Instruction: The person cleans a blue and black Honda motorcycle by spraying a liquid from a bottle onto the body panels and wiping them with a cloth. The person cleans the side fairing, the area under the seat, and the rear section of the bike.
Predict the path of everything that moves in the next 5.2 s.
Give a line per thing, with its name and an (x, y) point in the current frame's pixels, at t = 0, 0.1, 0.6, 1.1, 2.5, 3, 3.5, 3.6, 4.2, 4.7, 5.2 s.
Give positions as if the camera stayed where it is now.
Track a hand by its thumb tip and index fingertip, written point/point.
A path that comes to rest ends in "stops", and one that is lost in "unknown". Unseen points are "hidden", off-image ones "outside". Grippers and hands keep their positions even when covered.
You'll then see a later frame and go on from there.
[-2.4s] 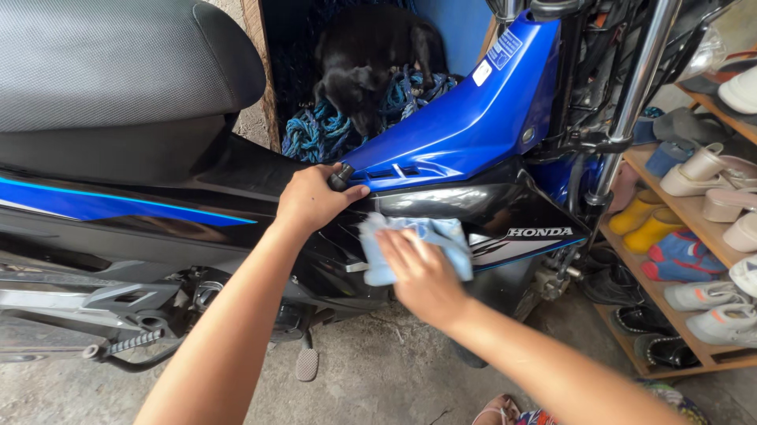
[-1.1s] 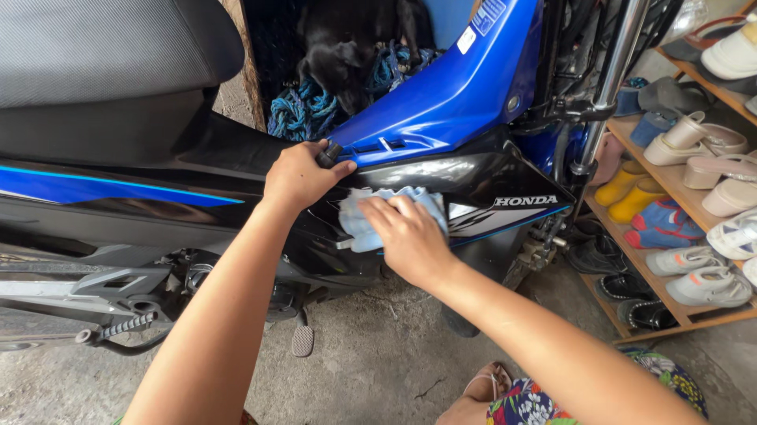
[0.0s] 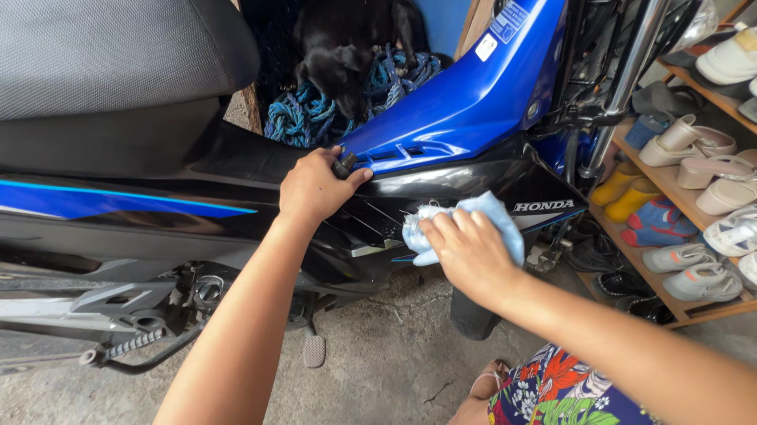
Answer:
light blue cloth: (465, 227) (474, 220) (391, 230) (511, 228) (350, 216) (409, 251) (376, 236) (373, 236) (377, 243) (398, 250) (363, 234)
black spray bottle: (341, 169) (341, 170) (337, 168) (336, 171) (241, 227) (253, 230) (260, 220) (267, 213) (269, 213) (280, 223) (286, 226)
left hand: (371, 175)/(333, 151) (371, 176)/(333, 150) (368, 178)/(333, 151) (366, 181)/(331, 156) (269, 214)/(252, 215) (280, 219)/(261, 219) (285, 207)/(265, 205) (292, 202)/(272, 199) (296, 201)/(282, 202) (301, 220)/(287, 213) (305, 227)/(289, 223)
right hand: (441, 244)/(424, 221) (450, 239)/(433, 218) (376, 245)/(354, 215) (513, 252)/(488, 230) (357, 225)/(332, 203) (421, 263)/(390, 233) (378, 245)/(353, 218) (369, 244)/(350, 214) (372, 253)/(356, 222) (400, 262)/(378, 230) (358, 242)/(335, 216)

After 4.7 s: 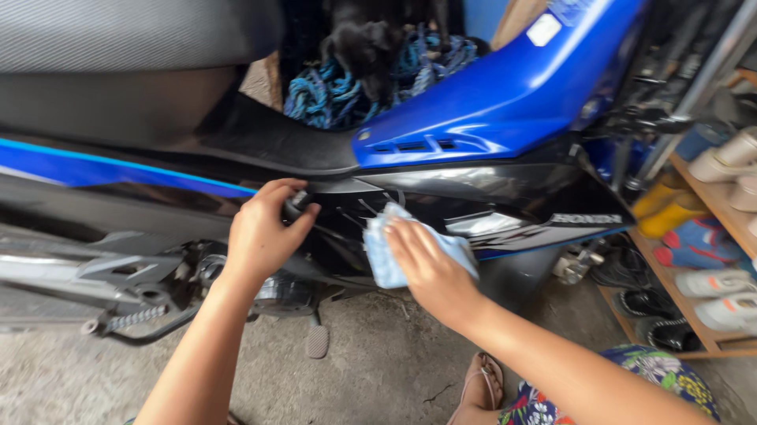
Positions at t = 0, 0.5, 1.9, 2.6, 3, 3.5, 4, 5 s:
light blue cloth: (412, 248) (376, 228) (402, 261) (434, 277) (360, 267) (346, 252) (390, 274) (329, 196)
black spray bottle: (292, 209) (298, 212) (290, 229) (289, 228) (241, 212) (226, 213) (233, 211) (294, 249)
left hand: (314, 208)/(300, 199) (317, 216)/(301, 209) (306, 240)/(292, 228) (307, 236)/(293, 222) (269, 204)/(247, 202) (253, 205)/(228, 214) (257, 207)/(237, 212) (301, 190)/(317, 184)
right hand: (413, 260)/(393, 226) (371, 236)/(350, 207) (406, 272)/(376, 244) (432, 287)/(402, 266) (362, 279)/(334, 254) (346, 265)/(318, 235) (388, 288)/(357, 252) (369, 193)/(385, 146)

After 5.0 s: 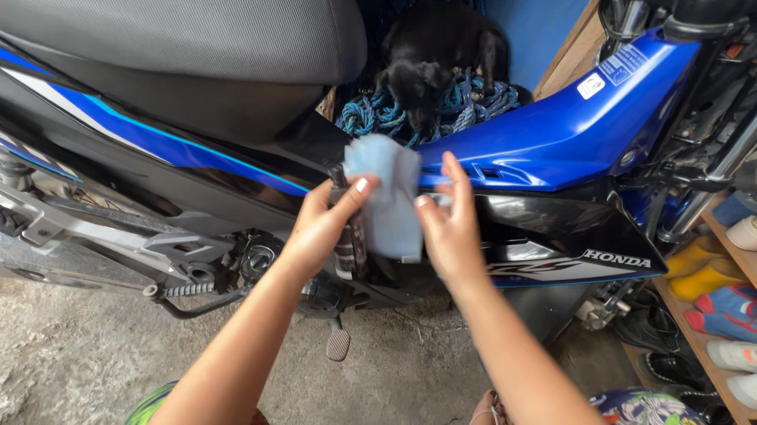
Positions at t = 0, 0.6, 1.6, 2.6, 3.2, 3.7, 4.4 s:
light blue cloth: (386, 195) (295, 150) (368, 253) (374, 254) (394, 251) (383, 235) (410, 268)
black spray bottle: (348, 236) (489, 147) (543, 90) (533, 91) (542, 88) (556, 90) (556, 90)
left hand: (365, 185)/(376, 183) (326, 182)/(306, 159) (386, 277)/(396, 237) (388, 268)/(396, 244) (403, 276)/(404, 251) (389, 254)/(399, 232) (430, 286)/(421, 265)
right hand: (421, 198)/(440, 160) (466, 169)/(492, 118) (520, 116)/(562, 58) (511, 116)/(557, 56) (524, 116)/(565, 58) (535, 117)/(572, 67) (541, 120)/(577, 64)

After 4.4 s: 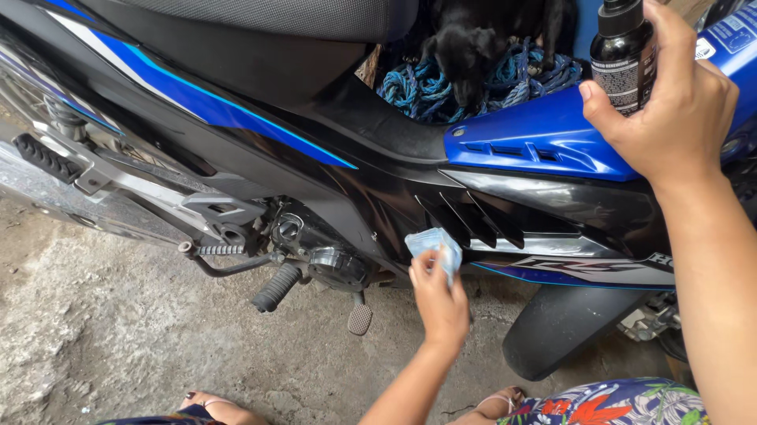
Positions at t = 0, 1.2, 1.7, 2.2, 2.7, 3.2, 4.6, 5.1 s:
light blue cloth: (434, 251) (401, 249) (196, 98) (363, 184) (78, 60) (360, 140) (247, 124) outside
black spray bottle: (622, 59) (627, 55) (621, 69) (623, 74) (619, 90) (608, 83) outside outside
left hand: (453, 272)/(446, 250) (429, 278)/(428, 232) (211, 117)/(152, 57) (382, 201)/(397, 161) (104, 43)/(33, 4) (376, 158)/(394, 120) (261, 154)/(265, 107) outside
right hand: (599, 95)/(654, 28) (594, 91)/(656, 20) (586, 95)/(650, 23) (590, 106)/(652, 30) (586, 115)/(645, 44) (577, 108)/(635, 43) outside outside

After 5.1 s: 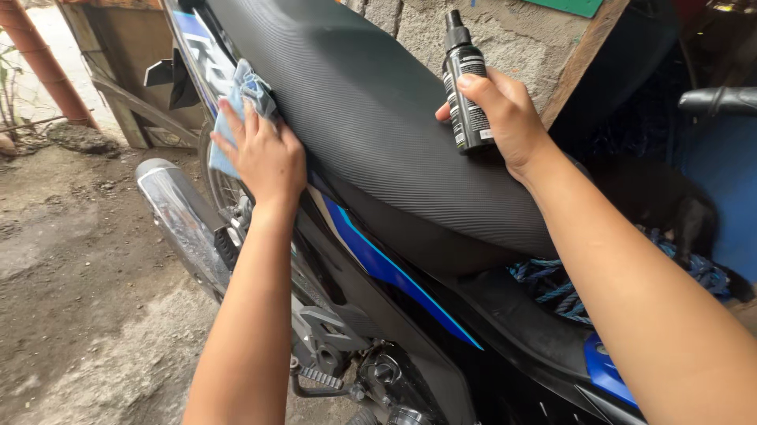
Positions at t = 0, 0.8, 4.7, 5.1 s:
light blue cloth: (242, 116) (372, 236) outside (461, 412)
left hand: (283, 129)/(270, 118) (391, 273)/(358, 217) outside/(481, 424) outside/(478, 400)

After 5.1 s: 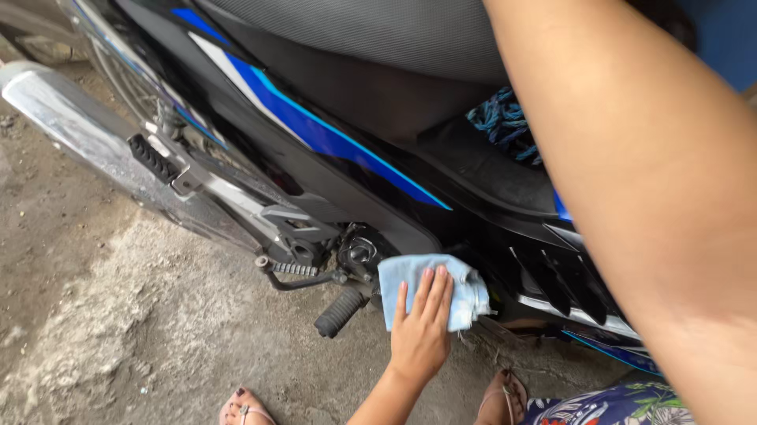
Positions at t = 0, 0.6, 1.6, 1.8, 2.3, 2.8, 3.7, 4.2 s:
light blue cloth: (431, 289) (430, 254) (395, 231) (389, 230) (370, 236) (371, 240) (378, 239) (426, 289)
black spray bottle: hidden (532, 319) (457, 300) (471, 318) (491, 374) (464, 333) (463, 322) hidden
left hand: (441, 324)/(445, 276) (423, 281)/(447, 244) (386, 212)/(408, 214) (374, 211)/(395, 214) (360, 219)/(389, 224) (357, 220)/(383, 222) (367, 222)/(387, 231) (403, 253)/(429, 265)
right hand: (395, 5)/outside (550, 313)/(554, 224) (443, 288)/(450, 266) (484, 300)/(454, 259) (507, 340)/(471, 276) (450, 326)/(473, 298) (447, 318)/(474, 293) (459, 286)/(508, 250)

